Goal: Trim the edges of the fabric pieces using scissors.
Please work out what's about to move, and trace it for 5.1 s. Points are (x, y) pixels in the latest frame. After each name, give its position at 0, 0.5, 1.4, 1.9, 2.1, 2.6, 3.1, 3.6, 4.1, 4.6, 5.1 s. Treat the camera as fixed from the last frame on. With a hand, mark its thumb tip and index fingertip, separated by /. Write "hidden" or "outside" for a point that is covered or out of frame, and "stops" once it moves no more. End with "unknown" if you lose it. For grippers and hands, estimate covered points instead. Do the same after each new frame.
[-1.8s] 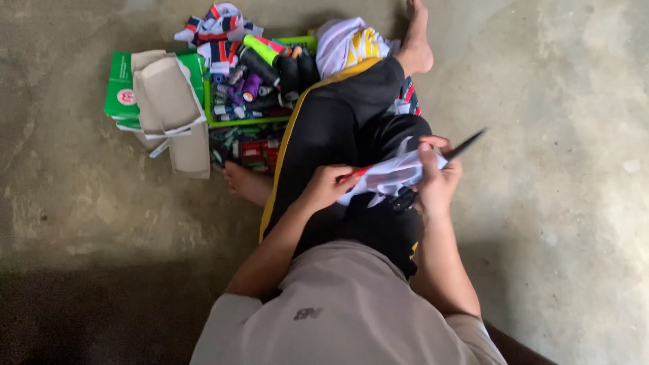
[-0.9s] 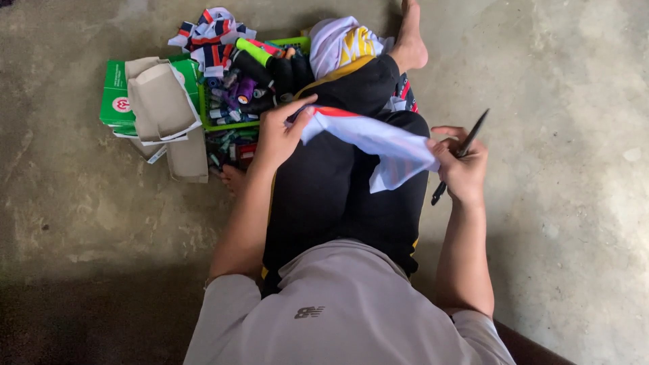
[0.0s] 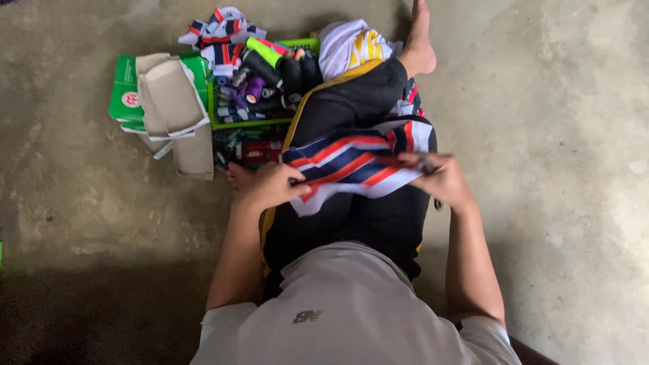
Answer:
navy, red and white striped fabric piece: (355, 165) (355, 171) (365, 177) (395, 167) (378, 159) (387, 157) (383, 176) (391, 64) (351, 100) (347, 106) (346, 97)
black-handled scissors: (429, 170) (430, 173) (431, 175) (445, 145) (421, 167) (403, 182) (427, 195) (474, 32) (432, 125) (408, 158) (350, 194)
left hand: (308, 187)/(305, 183) (311, 155)/(300, 152) (313, 179)/(318, 159) (362, 217)/(368, 217) (350, 179)/(352, 171) (370, 193)/(381, 189) (335, 179)/(344, 175) (342, 39)/outside (318, 162)/(307, 128) (333, 173)/(334, 145) (335, 162)/(340, 159)
right hand: (398, 175)/(401, 163) (407, 166)/(408, 156) (419, 179)/(417, 173) (430, 133)/(431, 108) (394, 171)/(390, 159) (367, 200)/(391, 152) (398, 207)/(394, 194) (468, 13)/(456, 6) (410, 124)/(415, 97) (394, 158)/(406, 140) (333, 194)/(332, 194)

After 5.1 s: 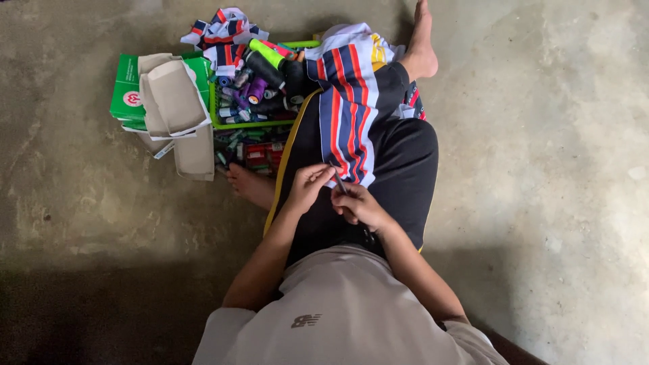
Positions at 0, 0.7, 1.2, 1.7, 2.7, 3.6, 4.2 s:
navy, red and white striped fabric piece: (347, 104) (347, 106) (341, 116) (353, 149) (378, 208) (408, 92) (325, 144)
black-handled scissors: (349, 201) (342, 204) (390, 168) (409, 179) (459, 205) (568, 69) (407, 136)
left hand: (334, 168)/(339, 166) (332, 168)/(336, 163) (323, 187)/(326, 153) (360, 205)/(370, 196) (361, 276)/(395, 269) (394, 98)/(402, 81) (333, 183)/(340, 171)
right hand: (333, 200)/(331, 200) (350, 234)/(343, 210) (372, 188)/(375, 178) (365, 196)/(370, 189) (430, 263)/(437, 213) (553, 67)/(527, 60) (378, 165)/(388, 147)

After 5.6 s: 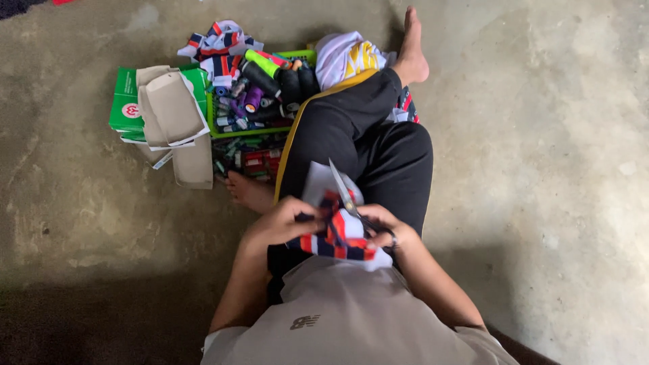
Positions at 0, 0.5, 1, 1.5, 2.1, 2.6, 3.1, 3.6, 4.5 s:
navy, red and white striped fabric piece: (337, 225) (345, 82) (327, 123) (333, 140) (333, 136) (330, 105) (332, 102) (333, 104) (337, 108)
black-handled scissors: (352, 208) (413, 47) (391, 126) (390, 162) (405, 163) (417, 174) (379, 197) (368, 204) (364, 202)
left hand: (322, 228)/(326, 230) (319, 69)/(319, 54) (319, 160)/(325, 157) (331, 209)/(317, 170) (336, 195)/(343, 176) (344, 126)/(343, 94) (358, 132)/(355, 91) (359, 149)/(357, 103) (360, 165)/(364, 113)
right hand: (367, 247)/(341, 225) (406, 52)/(394, 37) (366, 155)/(378, 133) (370, 189)/(382, 165) (383, 189)/(395, 172) (397, 203)/(401, 171) (376, 235)/(365, 202) (371, 244)/(357, 203) (358, 238)/(350, 200)

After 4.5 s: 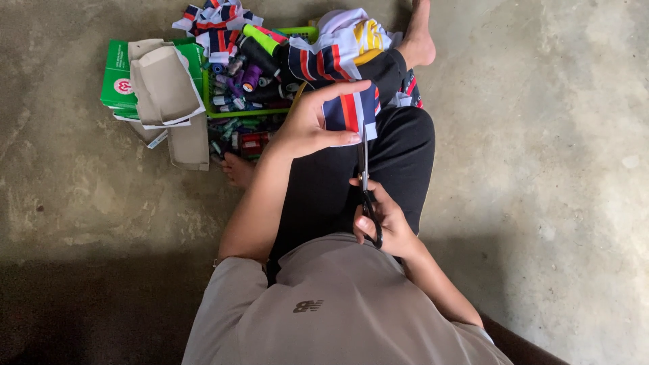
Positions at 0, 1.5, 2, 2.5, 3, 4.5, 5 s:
navy, red and white striped fabric piece: (343, 83) (344, 98) (344, 100) (346, 102) (343, 103) (339, 105) (336, 105)
left hand: (364, 145)/(370, 90) (365, 160)/(377, 110) (361, 155)/(372, 117) (358, 165)/(373, 112) (356, 168)/(371, 113) (356, 182)/(369, 111) (350, 183)/(362, 105)
right hand: (358, 220)/(351, 182) (356, 222)/(355, 185) (355, 228)/(353, 190) (357, 228)/(350, 188) (350, 223)/(349, 194) stops

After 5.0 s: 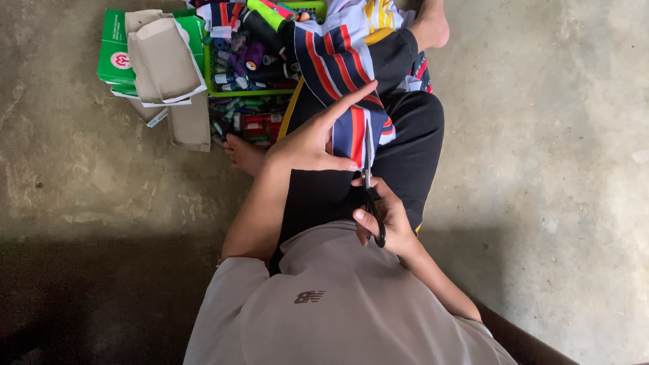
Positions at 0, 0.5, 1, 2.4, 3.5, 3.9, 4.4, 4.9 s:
black-handled scissors: (368, 182) (368, 180) (365, 179) (357, 183) (360, 175) stops
left hand: (358, 171)/(375, 88) (355, 181)/(373, 91) (352, 184)/(370, 93) (340, 128)/(350, 112) (356, 147)/(353, 85) (355, 150)/(347, 83) (356, 150)/(345, 80) (354, 151)/(343, 80)
right hand: (356, 213)/(354, 183) (356, 210)/(353, 183) (353, 208)/(351, 185) (347, 218)/(346, 188) (347, 204)/(346, 181) (344, 203)/(347, 183) stops

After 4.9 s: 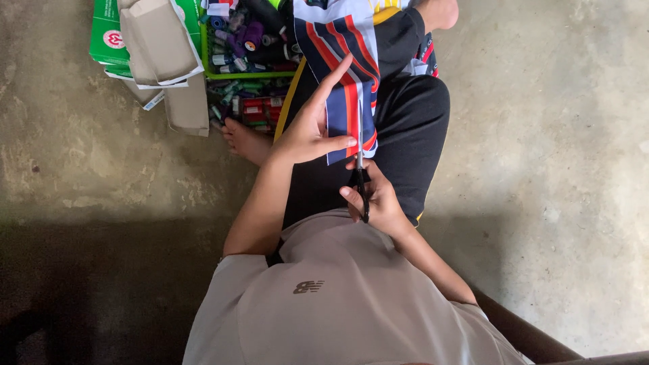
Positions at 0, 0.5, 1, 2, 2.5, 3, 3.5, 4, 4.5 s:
navy, red and white striped fabric piece: (345, 77) (339, 64) (339, 67) (344, 83) (343, 83) (340, 82) (336, 80) (340, 85) (341, 86)
left hand: (359, 138)/(349, 60) (352, 118)/(361, 87) (354, 134)/(358, 77) (355, 146)/(353, 66) (356, 148)/(350, 67) (346, 111)/(357, 89) (346, 132)/(350, 87) (356, 141)/(352, 71) (356, 144)/(351, 72)
right hand: (342, 190)/(348, 171) (345, 198)/(347, 174) (350, 203)/(343, 177) (342, 187)/(345, 170) (339, 188)/(345, 168) (341, 192)/(343, 169) (343, 199)/(338, 173) (341, 191)/(343, 169) (339, 188)/(344, 169)

